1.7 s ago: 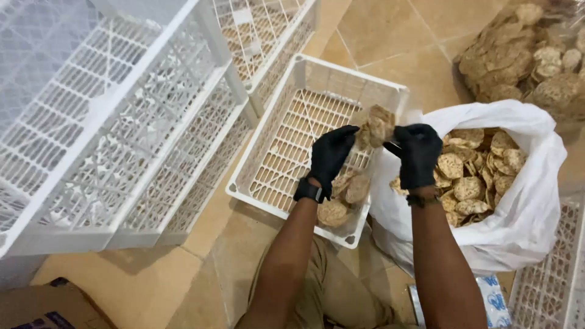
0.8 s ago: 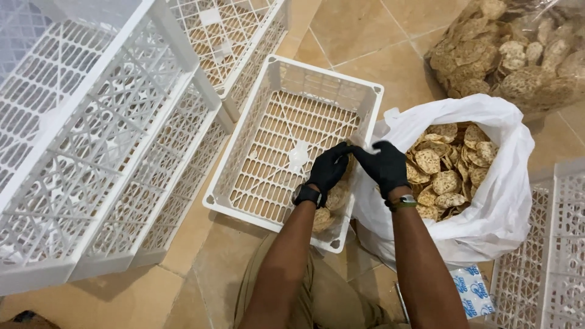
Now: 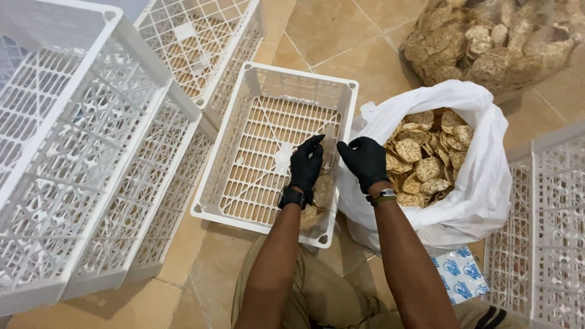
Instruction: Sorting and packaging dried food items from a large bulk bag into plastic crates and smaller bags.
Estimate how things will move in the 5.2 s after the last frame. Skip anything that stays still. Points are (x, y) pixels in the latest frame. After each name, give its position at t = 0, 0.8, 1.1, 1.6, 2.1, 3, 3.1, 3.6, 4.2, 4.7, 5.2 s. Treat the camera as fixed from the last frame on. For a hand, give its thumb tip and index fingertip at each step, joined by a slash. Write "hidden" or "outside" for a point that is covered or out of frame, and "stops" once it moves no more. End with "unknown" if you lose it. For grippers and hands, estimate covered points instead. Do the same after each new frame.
small clear packet of chips: (328, 157) (291, 154) (291, 154) (291, 150) (278, 146) (316, 156) stops
small clear packet of chips: (317, 201) (317, 201) (317, 201) (317, 201) (317, 201) (317, 201) (317, 201) (314, 212) (313, 209) (307, 209) (312, 203)
left hand: (320, 144)/(322, 133) (251, 146)/(247, 140) (261, 169)/(245, 167) (265, 167)/(257, 163) (263, 142)/(256, 125) (305, 159)/(308, 151) (304, 165)/(306, 156) (329, 187)/(319, 183) (319, 179)/(315, 183) (316, 175)/(303, 178) (310, 160)/(307, 154)
right hand: (338, 141)/(351, 145) (384, 152)/(383, 156) (351, 147)/(355, 142) (259, 168)/(265, 158) (289, 133)/(295, 136) (322, 151)/(339, 148) (325, 153)/(338, 152) (330, 146)/(339, 150) (308, 216)/(329, 221) (323, 201)/(333, 198) (349, 173)/(359, 176)

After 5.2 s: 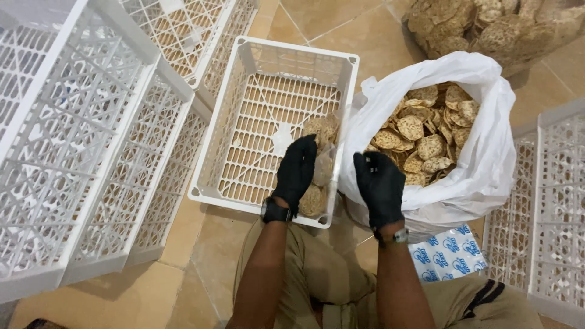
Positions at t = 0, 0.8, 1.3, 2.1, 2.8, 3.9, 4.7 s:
blue-and-white printed pack of bags: (441, 256) (441, 256) (441, 256) (441, 256) (455, 259) (467, 221) (476, 216)
left hand: (316, 140)/(311, 133) (401, 179)/(406, 171) (428, 202)/(427, 192) (432, 226)/(414, 225) (416, 258)/(408, 242) (465, 195)/(453, 201) (482, 193)/(481, 185)
right hand: (356, 152)/(367, 155) (384, 171)/(385, 165) (436, 186)/(436, 179) (417, 215)/(418, 209) (407, 245)/(411, 232) (473, 200)/(476, 191) (478, 196)/(494, 193)

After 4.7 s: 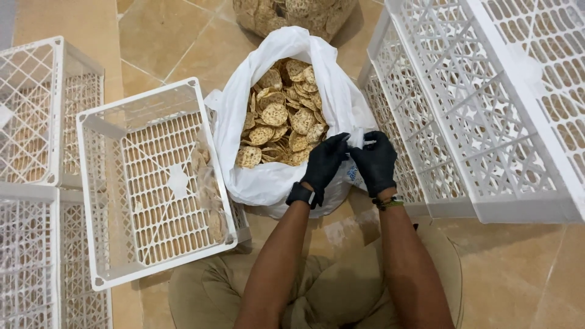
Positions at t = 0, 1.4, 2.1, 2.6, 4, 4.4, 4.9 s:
blue-and-white printed pack of bags: (356, 163) (358, 205) stops
small empty clear plastic bag: (346, 232) (336, 239) (330, 242) (330, 241) (331, 245) (332, 232) (312, 188)
left hand: (349, 141)/(350, 134) (334, 206)/(333, 200) (334, 207)/(334, 198) (332, 200)/(333, 194) (329, 222)/(321, 222) (329, 210)/(326, 202) (279, 157)/(279, 148)
right hand: (352, 145)/(366, 135) (330, 216)/(335, 212) (326, 227)/(331, 225) (321, 228)/(328, 226) (324, 230)/(332, 230) (320, 219)/(328, 212) (331, 200)/(338, 164)

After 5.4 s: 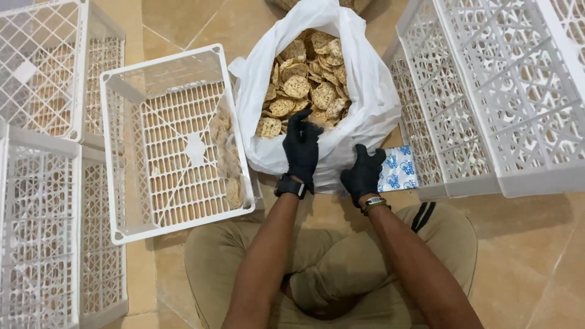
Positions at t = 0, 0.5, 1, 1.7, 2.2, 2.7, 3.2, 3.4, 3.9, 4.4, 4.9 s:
blue-and-white printed pack of bags: (388, 171) (391, 142) (403, 112) (398, 103) (386, 101) (394, 102) (393, 103) (386, 109) stops
small empty clear plastic bag: (335, 146) (358, 141) (365, 136) (351, 110) (356, 112) (355, 111) (355, 114) (351, 111) (315, 107) (306, 105) (299, 102)
large white plastic bag of chips: (313, 94) (312, 99) (309, 105) (311, 113) stops
left hand: (309, 123)/(307, 110) (330, 142)/(336, 137) (335, 149)/(337, 148) (323, 117)/(327, 110) (339, 126)/(336, 118) (326, 125)/(330, 121) (326, 124)/(330, 119) (318, 124)/(323, 118) (278, 124)/(276, 116) (281, 131)/(256, 107) (287, 114)/(276, 90)
right hand: (345, 171)/(356, 149) (384, 140)/(403, 118) (399, 120)/(410, 96) (396, 117)/(407, 104) (367, 104)/(377, 104) (371, 104)/(378, 103) (375, 102)/(380, 100) (386, 103)/(397, 83) (338, 90)/(343, 85) (349, 87)/(373, 80) (299, 123)/(307, 100)

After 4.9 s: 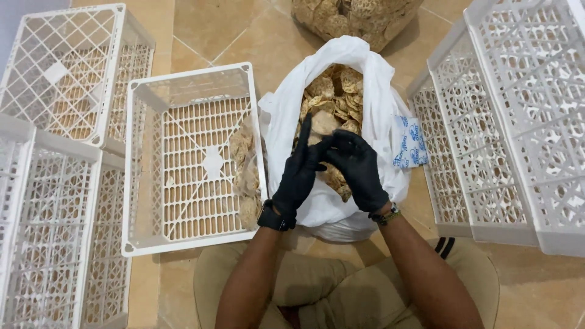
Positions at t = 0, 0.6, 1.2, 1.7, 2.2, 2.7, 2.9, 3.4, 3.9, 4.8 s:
small empty clear plastic bag: (327, 133) (334, 130) (332, 123) (335, 123) (347, 122) (366, 132) (361, 131) (349, 136) (346, 129) (355, 136)
left hand: (316, 145)/(306, 118) (345, 127)/(341, 138) (351, 129)/(347, 132) (342, 126)/(342, 131) (349, 128)/(343, 127) (350, 129)/(347, 122) (363, 134)/(350, 120) (339, 122)/(337, 117) (337, 122)/(341, 115) (360, 141)/(360, 166)
right hand: (325, 153)/(335, 130) (341, 142)/(347, 145) (345, 144)/(351, 150) (338, 147)/(343, 131) (351, 130)/(342, 137) (346, 138)/(352, 139) (350, 139)/(355, 144) (361, 129)/(364, 130) (349, 152)/(337, 131) (367, 129)/(369, 135)

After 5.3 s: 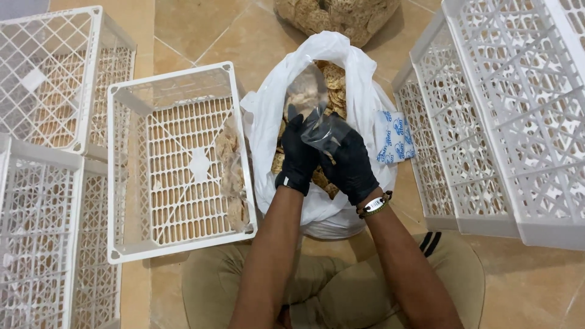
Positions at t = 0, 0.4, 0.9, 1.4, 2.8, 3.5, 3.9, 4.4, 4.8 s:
small empty clear plastic bag: (313, 108) (313, 118) (311, 121) (313, 120) (325, 110) (320, 111) (325, 107) (333, 100) (324, 109)
left hand: (301, 115)/(315, 109) (292, 119)/(314, 111) (285, 122)/(304, 118) (292, 118)/(315, 116) (329, 139)/(306, 119) (316, 133)/(313, 135) (319, 129)/(316, 124) (334, 144)/(332, 127) (337, 150)/(336, 141)
right hand: (316, 144)/(318, 136) (318, 141)/(322, 131) (318, 145)/(314, 137) (310, 143)/(310, 127) (321, 150)/(319, 140) (332, 144)/(330, 125) (334, 139)/(324, 130) (330, 131)/(334, 123) (368, 139)/(357, 135)

